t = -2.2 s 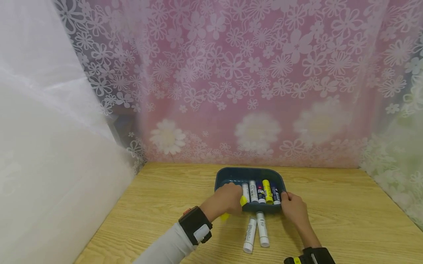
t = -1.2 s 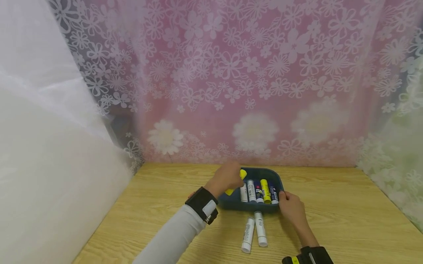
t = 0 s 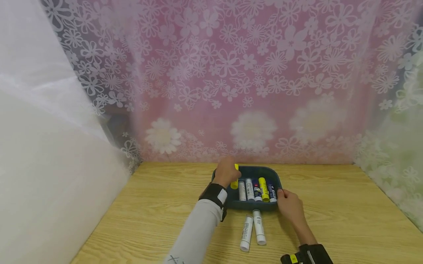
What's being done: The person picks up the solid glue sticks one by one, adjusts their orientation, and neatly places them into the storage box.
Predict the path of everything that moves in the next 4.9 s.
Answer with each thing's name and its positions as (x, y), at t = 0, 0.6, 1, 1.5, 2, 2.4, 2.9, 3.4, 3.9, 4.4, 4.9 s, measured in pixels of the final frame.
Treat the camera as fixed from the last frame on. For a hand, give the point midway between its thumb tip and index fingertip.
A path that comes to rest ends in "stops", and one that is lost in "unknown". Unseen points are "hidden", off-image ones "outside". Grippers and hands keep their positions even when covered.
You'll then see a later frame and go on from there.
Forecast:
yellow glue stick: (235, 177) (238, 187) stops
left hand: (241, 173) (242, 181) (241, 184) stops

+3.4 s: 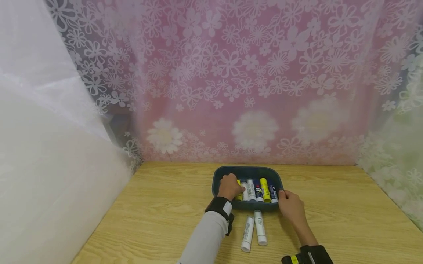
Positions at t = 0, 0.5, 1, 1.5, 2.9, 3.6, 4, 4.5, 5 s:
left hand: (243, 186) (243, 187) (243, 186) (243, 186) (243, 179) (251, 184) (255, 191) (257, 201) (256, 212)

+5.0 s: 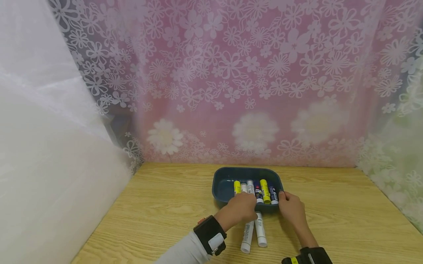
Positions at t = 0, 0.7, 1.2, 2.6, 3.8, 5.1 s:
white glue stick: (248, 235) (248, 235) (248, 236) (242, 228) (241, 229) (240, 226)
left hand: (257, 213) (254, 222) (255, 228) (248, 223) stops

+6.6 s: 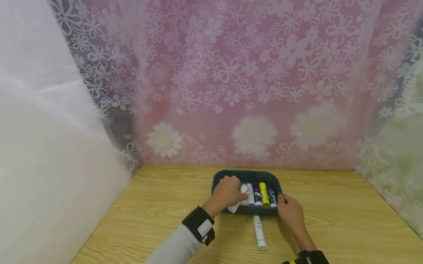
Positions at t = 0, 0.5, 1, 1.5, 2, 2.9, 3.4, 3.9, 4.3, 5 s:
white glue stick: (238, 199) (233, 187) (227, 184) (229, 188) (233, 191) stops
left hand: (244, 196) (239, 184) (234, 181) (234, 183) (238, 186) stops

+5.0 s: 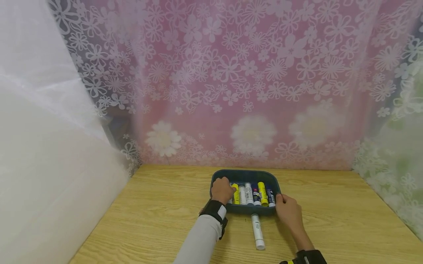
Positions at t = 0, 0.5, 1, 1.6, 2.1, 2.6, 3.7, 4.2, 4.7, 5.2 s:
left hand: (235, 188) (235, 189) (233, 189) (237, 186) (249, 182) (255, 189) (270, 219) (268, 222) (264, 226) unknown

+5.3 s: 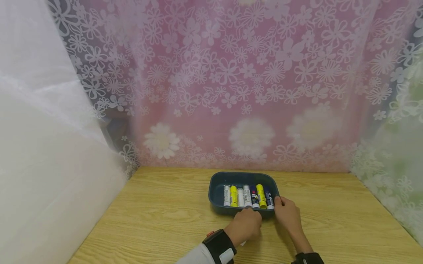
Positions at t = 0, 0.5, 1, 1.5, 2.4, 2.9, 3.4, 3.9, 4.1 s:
white glue stick: (250, 234) (250, 234) (250, 233) (250, 233) (254, 230) (258, 225) (256, 221) (251, 214) (248, 207)
left hand: (260, 228) (259, 227) (258, 226) (256, 228) (260, 226) (265, 222) (261, 220) (257, 213) (254, 207)

